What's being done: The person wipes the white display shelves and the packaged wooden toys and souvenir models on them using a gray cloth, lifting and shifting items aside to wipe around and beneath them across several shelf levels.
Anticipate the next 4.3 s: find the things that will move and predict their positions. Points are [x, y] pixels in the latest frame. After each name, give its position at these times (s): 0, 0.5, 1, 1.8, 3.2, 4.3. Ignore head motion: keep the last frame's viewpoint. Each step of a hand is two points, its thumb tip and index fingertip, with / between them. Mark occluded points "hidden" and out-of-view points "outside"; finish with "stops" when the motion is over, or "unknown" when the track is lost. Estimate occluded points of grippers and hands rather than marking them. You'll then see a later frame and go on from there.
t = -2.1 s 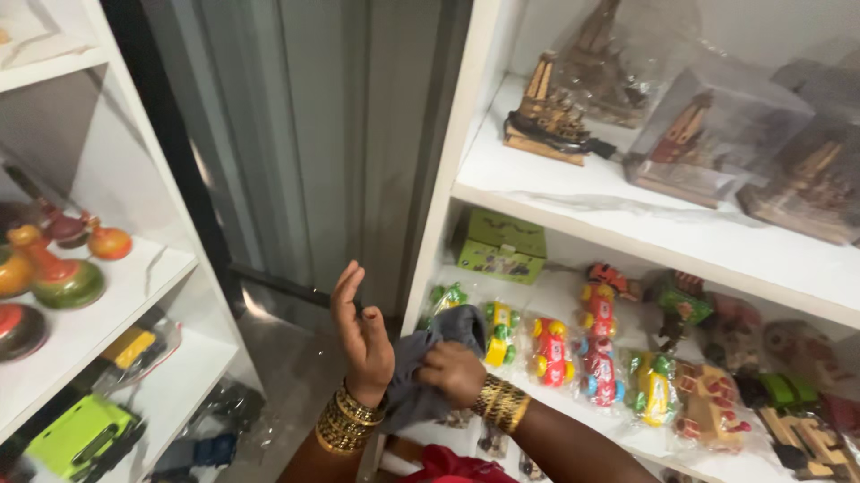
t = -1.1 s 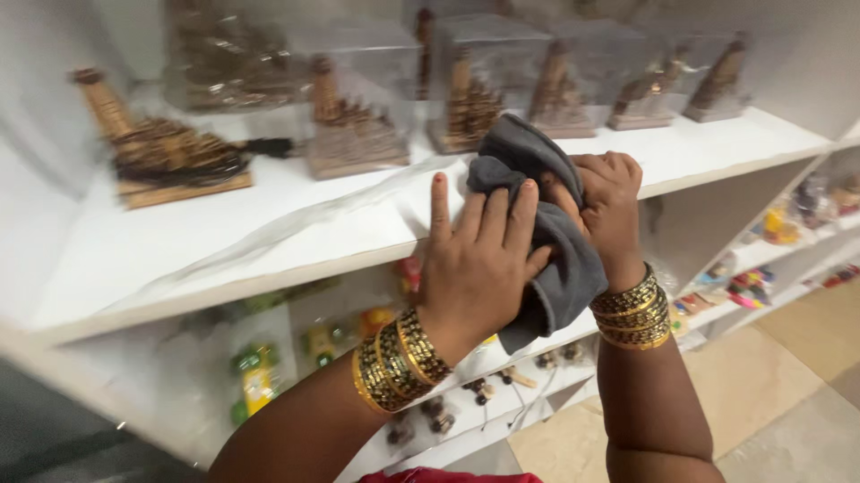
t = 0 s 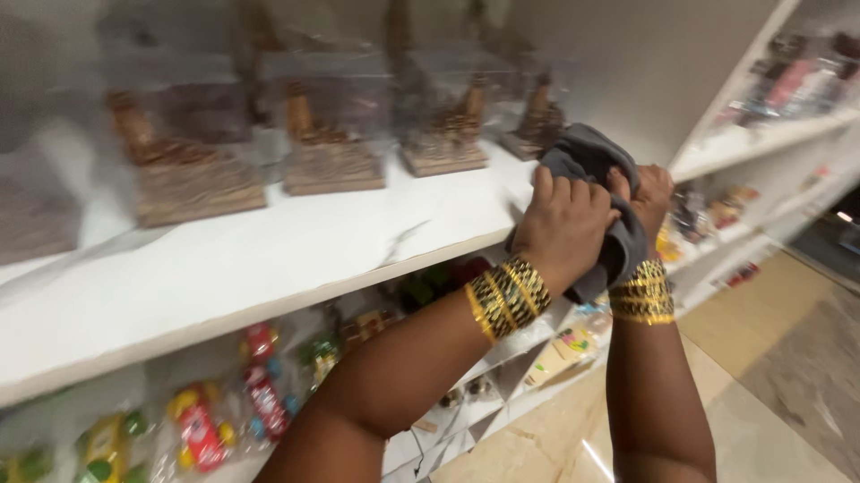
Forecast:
gray cloth: [598, 208] [170, 360] outside [588, 206] hidden [511, 438]
left hand: [618, 213]/[592, 196] [160, 362]/[113, 324] outside [595, 217]/[588, 213] outside/[385, 451] [479, 427]/[477, 452]
right hand: [613, 172]/[616, 178] [189, 295]/[200, 280] outside [619, 183]/[608, 179] outside [543, 421]/[531, 376]

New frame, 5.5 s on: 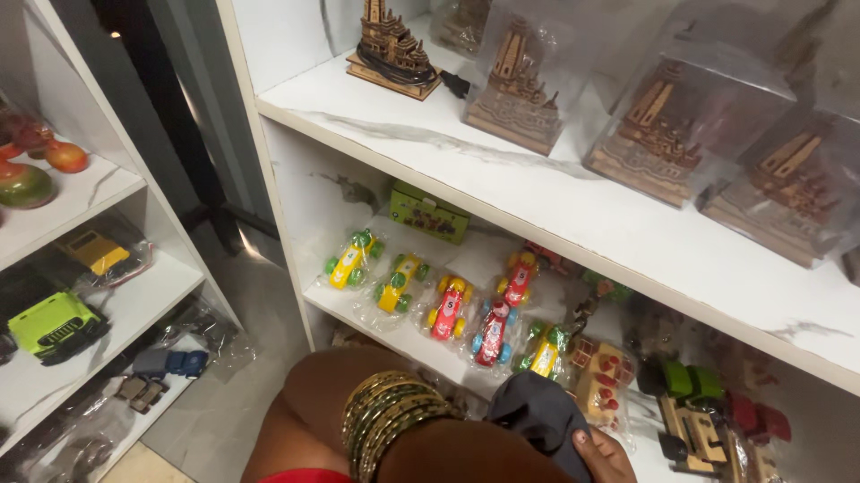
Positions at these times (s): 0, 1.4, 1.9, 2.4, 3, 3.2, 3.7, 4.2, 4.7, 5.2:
gray cloth: [537, 419] [558, 424] [561, 417] [559, 408] [545, 428] [526, 433] [538, 412] [452, 356] [458, 365] [458, 375]
left hand: outside outside/[670, 468] outside/[693, 470] outside/[663, 451] [536, 412]/[538, 423] [534, 419]/[535, 435] [461, 343]/[441, 294] [443, 323]/[442, 300] [439, 328]/[442, 314] [441, 328]/[441, 319]
right hand: [580, 434]/[561, 422] [591, 456]/[572, 451] [595, 451]/[578, 441] [591, 439]/[575, 424] [579, 443]/[590, 401] [532, 453]/[564, 398] [601, 381]/[605, 353] [448, 300]/[461, 271] [458, 307]/[460, 289] [459, 312]/[463, 301]

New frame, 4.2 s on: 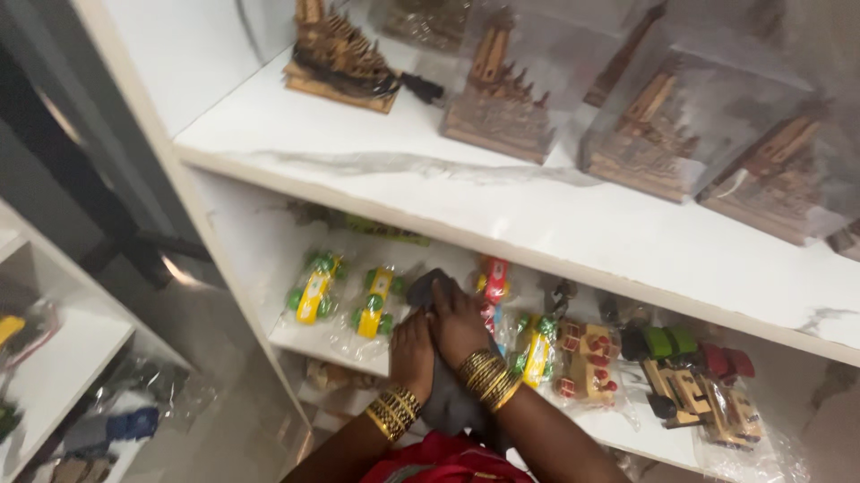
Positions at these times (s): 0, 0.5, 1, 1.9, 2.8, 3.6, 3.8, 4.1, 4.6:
gray cloth: [446, 369] [453, 376] [454, 384] [448, 395] [402, 354] [399, 374] [464, 380] [649, 348] [531, 224]
left hand: [426, 332]/[420, 308] [423, 338]/[423, 322] [424, 337]/[423, 327] [444, 354]/[422, 304] [368, 328]/[362, 299] [377, 330]/[358, 300] [372, 325]/[366, 307] [467, 122]/[433, 26] outside
right hand: [430, 311]/[439, 278] [441, 315]/[440, 296] [442, 319]/[444, 306] [457, 362]/[450, 347] [388, 279]/[383, 272] [424, 349]/[416, 334] [523, 359]/[520, 334] [767, 270]/[757, 221] [553, 94]/[539, 63]

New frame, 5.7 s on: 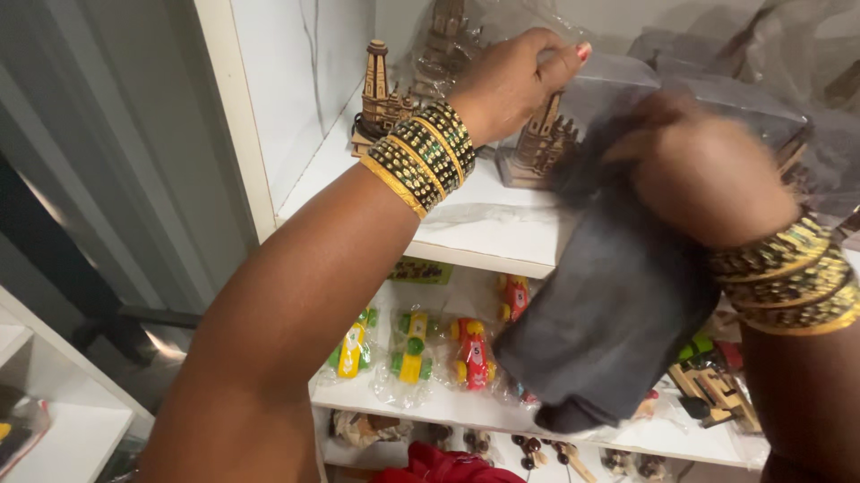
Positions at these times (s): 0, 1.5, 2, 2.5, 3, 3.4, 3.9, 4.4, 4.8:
gray cloth: [611, 282] [766, 299] [751, 305] [739, 307] [753, 285] [762, 283] [741, 313] [787, 354] [787, 353]
left hand: [585, 56]/[566, 59] [780, 65]/[692, 107] [772, 78]/[675, 123] [797, 86]/[672, 129] [794, 98]/[673, 133] [785, 98]/[677, 130] [785, 107]/[699, 119] [847, 154]/[796, 121] outside/[794, 114]
right hand: [630, 157]/[599, 153] [753, 183]/[728, 170] [740, 191]/[707, 182] [698, 182]/[676, 167] [816, 153]/[815, 139] [782, 170]/[789, 157] [759, 213]/[745, 192] [850, 265]/[842, 239] [859, 266]/[854, 241]

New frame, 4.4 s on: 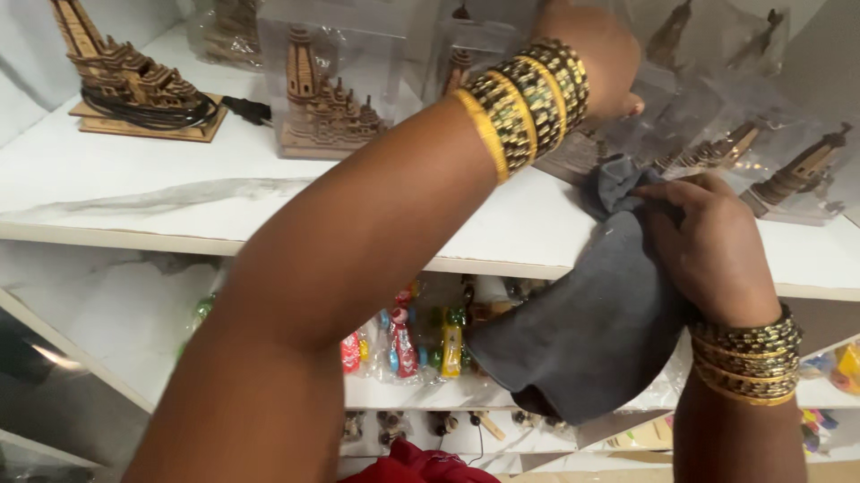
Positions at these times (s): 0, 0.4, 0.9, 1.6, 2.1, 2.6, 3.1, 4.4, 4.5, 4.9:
gray cloth: [598, 309] [595, 308] [610, 300] [617, 281] [647, 311] [696, 313] [715, 305] [759, 313] [769, 320] [756, 311]
left hand: [642, 103]/[603, 72] [659, 107]/[606, 64] [659, 77]/[609, 75] [682, 69]/[611, 78] [661, 83]/[591, 82] [780, 112]/[739, 96] [773, 102]/[711, 127] [768, 126]/[729, 82] [786, 134]/[761, 71] outside
right hand: [647, 216]/[642, 191] [652, 217]/[646, 192] [619, 149]/[617, 135] [624, 150]/[607, 134] [736, 231]/[712, 214] [774, 228]/[767, 210] [732, 182]/[719, 167] [859, 228]/[856, 207] outside outside

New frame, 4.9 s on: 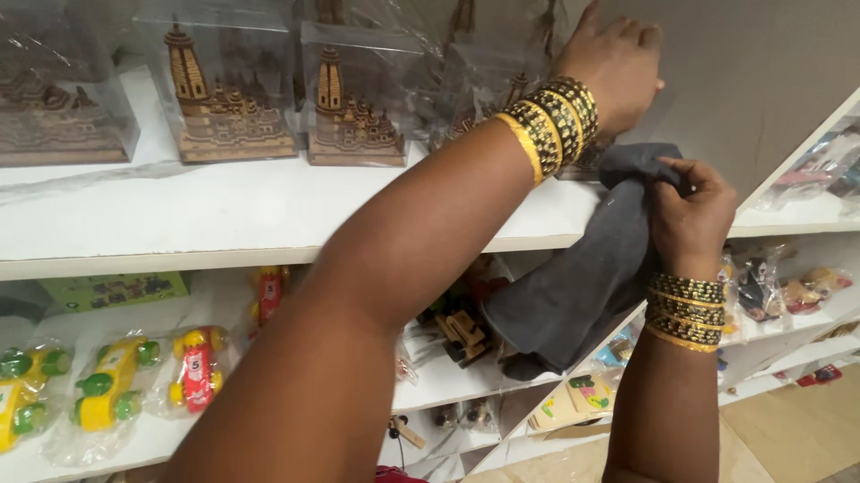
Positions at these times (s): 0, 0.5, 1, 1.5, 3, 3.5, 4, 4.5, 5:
gray cloth: [591, 268] [595, 268] [612, 256] [599, 269] [594, 288] [516, 299] [327, 331] outside [471, 318]
left hand: [663, 84]/[640, 61] [673, 73]/[625, 101] [696, 77]/[629, 102] [693, 85]/[612, 117] [531, 474]/[586, 470] unknown
right hand: [655, 179]/[658, 165] [638, 156]/[644, 136] [650, 136]/[650, 122] [612, 165]/[611, 152] [655, 213]/[642, 199] [569, 219]/[551, 202] [359, 239]/[336, 220] [41, 295]/outside [511, 221]/[492, 208]

